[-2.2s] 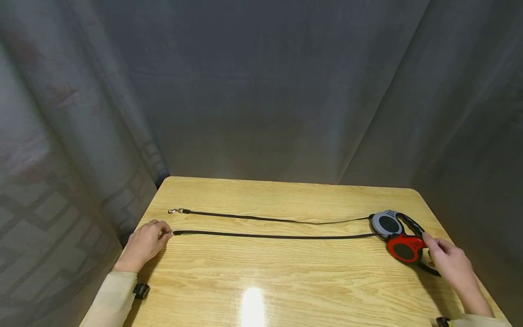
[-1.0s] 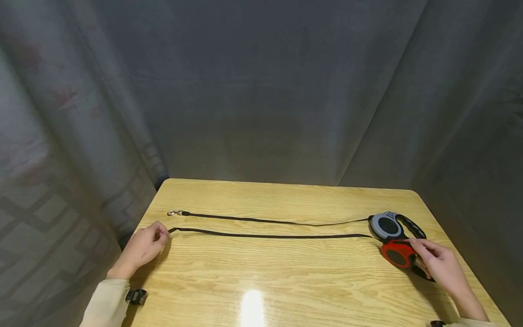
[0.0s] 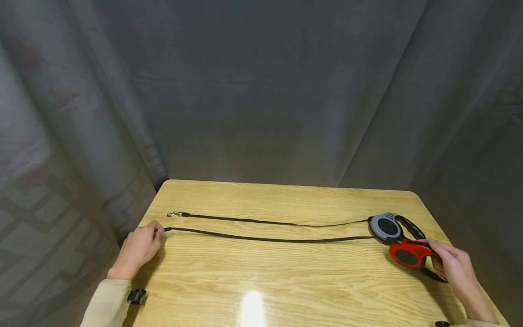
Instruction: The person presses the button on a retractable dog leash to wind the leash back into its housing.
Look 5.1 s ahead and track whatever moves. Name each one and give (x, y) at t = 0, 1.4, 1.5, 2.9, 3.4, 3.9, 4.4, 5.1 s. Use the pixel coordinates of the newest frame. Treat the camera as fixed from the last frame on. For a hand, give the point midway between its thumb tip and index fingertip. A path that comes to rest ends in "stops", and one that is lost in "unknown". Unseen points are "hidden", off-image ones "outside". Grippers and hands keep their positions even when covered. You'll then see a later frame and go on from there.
red retractable dog leash: (410, 255) (436, 260) (436, 260) (429, 257) (424, 256) (420, 255) (420, 254) hidden
left hand: (160, 234) (142, 226) stops
right hand: (430, 244) (463, 252) (462, 252) (450, 245) (444, 244) (440, 243) (440, 242) unknown

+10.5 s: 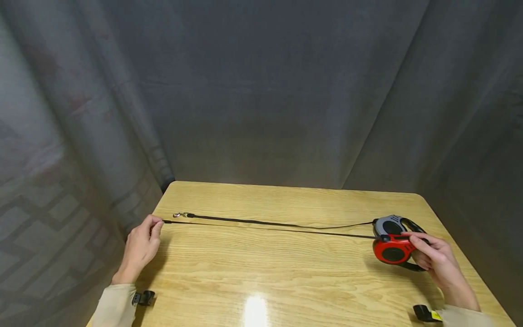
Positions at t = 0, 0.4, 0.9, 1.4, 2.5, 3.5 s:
red retractable dog leash: (395, 250) (392, 249) (390, 249) (387, 248) (383, 250) (381, 250)
left hand: (161, 224) (164, 224) (165, 224) (167, 225) (168, 226) (172, 228)
right hand: (415, 239) (412, 237) (410, 237) (406, 236) (399, 238) (396, 238)

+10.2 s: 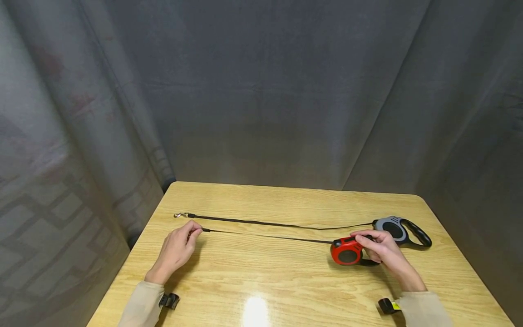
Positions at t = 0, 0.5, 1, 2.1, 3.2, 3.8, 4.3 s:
red retractable dog leash: (349, 252) (348, 252) (348, 252) (346, 254) (342, 253) (339, 253) (336, 253)
left hand: (202, 233) (206, 235) (208, 236) (213, 239) (215, 237) (222, 239) (223, 239)
right hand: (360, 240) (359, 240) (359, 240) (357, 241) (352, 240) (350, 240) (348, 240)

